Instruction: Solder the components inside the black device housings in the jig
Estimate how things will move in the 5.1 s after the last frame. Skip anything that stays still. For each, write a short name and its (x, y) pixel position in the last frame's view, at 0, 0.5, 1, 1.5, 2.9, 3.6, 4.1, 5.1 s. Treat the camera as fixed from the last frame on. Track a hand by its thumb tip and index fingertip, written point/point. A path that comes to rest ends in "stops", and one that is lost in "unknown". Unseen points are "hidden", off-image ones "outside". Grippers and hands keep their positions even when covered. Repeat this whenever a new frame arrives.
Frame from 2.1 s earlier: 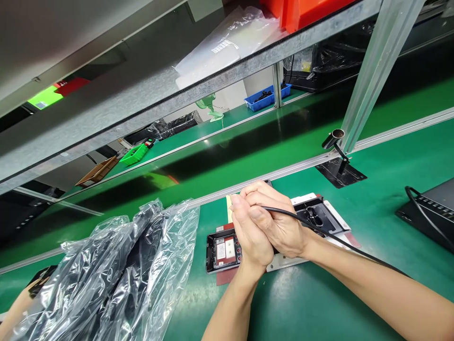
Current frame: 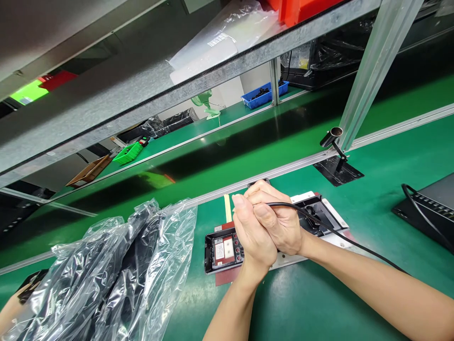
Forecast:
yellow-handled soldering iron with black cord: (265, 207) (266, 207) (266, 207) (267, 207) (268, 208) (268, 208) (265, 214) (254, 233)
left hand: (242, 199)/(256, 214) (241, 198)/(257, 213) (243, 199)/(255, 214) (244, 199)/(262, 213) (244, 199)/(271, 221) (246, 202)/(258, 215) (241, 200)/(279, 210) (256, 239)/(258, 239)
right hand: (256, 206)/(241, 216) (257, 206)/(241, 217) (260, 205)/(242, 217) (260, 207)/(241, 217) (261, 209)/(243, 220) (261, 208)/(244, 219) (258, 204)/(240, 213) (258, 204)/(266, 228)

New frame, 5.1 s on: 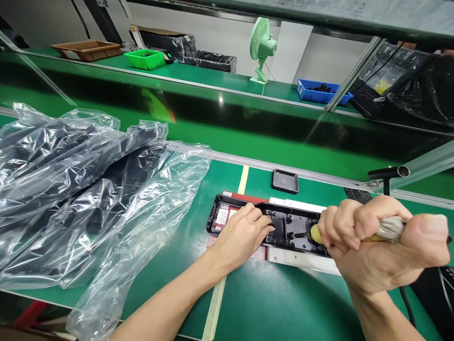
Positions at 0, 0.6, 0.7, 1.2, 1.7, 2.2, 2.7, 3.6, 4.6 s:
right hand: (427, 210)/(368, 237) (409, 206)/(363, 237) (407, 207)/(361, 237) (419, 212)/(362, 238) (419, 209)/(365, 240) (404, 207)/(363, 238) (429, 215)/(368, 245) (418, 224)/(370, 247) (418, 219)/(369, 246)

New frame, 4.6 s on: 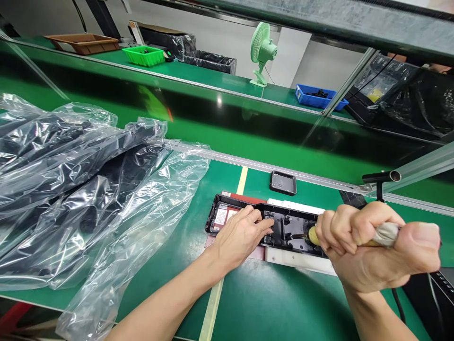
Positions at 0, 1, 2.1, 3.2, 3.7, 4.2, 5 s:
yellow-handled soldering iron with black cord: (348, 237) (348, 236) (355, 232) (356, 206) (347, 203) (357, 201) (352, 194)
left hand: (270, 230)/(271, 225) (270, 229)/(272, 223) (269, 229)/(272, 223) (270, 229)/(272, 223) (269, 230)/(272, 223) (268, 230)/(272, 221) (307, 190)/(300, 198)
right hand: (412, 221)/(366, 246) (423, 212)/(363, 242) (407, 205)/(359, 233) (425, 173)/(367, 200) (393, 170)/(350, 196) (393, 173)/(346, 197) (365, 170)/(326, 195)

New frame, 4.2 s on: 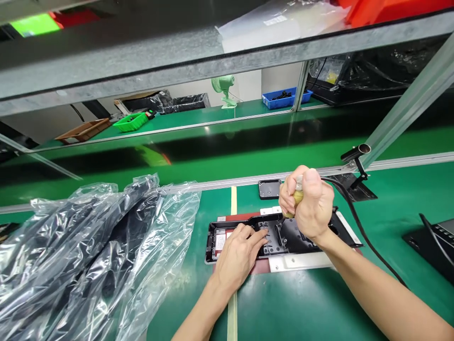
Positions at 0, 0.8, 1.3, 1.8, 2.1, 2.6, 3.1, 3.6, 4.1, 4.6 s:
yellow-handled soldering iron with black cord: (298, 197) (296, 191) (298, 187) (299, 183) (304, 186) (303, 186) (304, 186) (302, 187) (303, 187) (299, 187)
left hand: (264, 240)/(268, 230) (268, 198)/(274, 203) (283, 156)/(302, 177) (277, 154)/(312, 177) (278, 154)/(307, 176) (281, 159)/(299, 186) (281, 156)/(300, 188) (282, 156)/(295, 189) (282, 156)/(319, 186) (278, 160)/(292, 188)
right hand: (308, 168)/(293, 195) (292, 171)/(279, 198) (288, 174)/(265, 165) (287, 171)/(273, 153) (289, 173)/(272, 174) (286, 168)/(275, 185) stops

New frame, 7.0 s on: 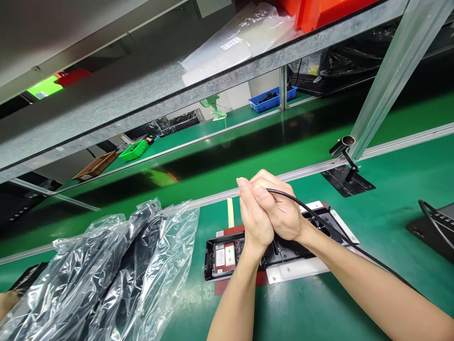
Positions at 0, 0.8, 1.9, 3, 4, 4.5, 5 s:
left hand: (246, 182)/(260, 189) (250, 185)/(263, 187) (251, 186)/(266, 191) (249, 183)/(268, 195) (252, 184)/(265, 192) (250, 184)/(266, 195) (251, 184)/(274, 197)

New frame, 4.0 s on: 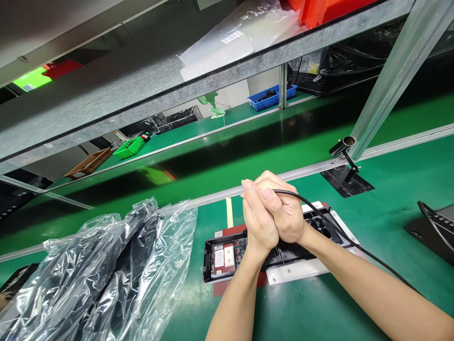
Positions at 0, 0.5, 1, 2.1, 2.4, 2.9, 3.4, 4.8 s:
left hand: (255, 185)/(267, 193) (253, 185)/(268, 196) (254, 185)/(276, 199) (253, 185)/(270, 198) (253, 185)/(269, 199) (252, 186)/(271, 199) (252, 184)/(277, 203) (252, 184)/(273, 202)

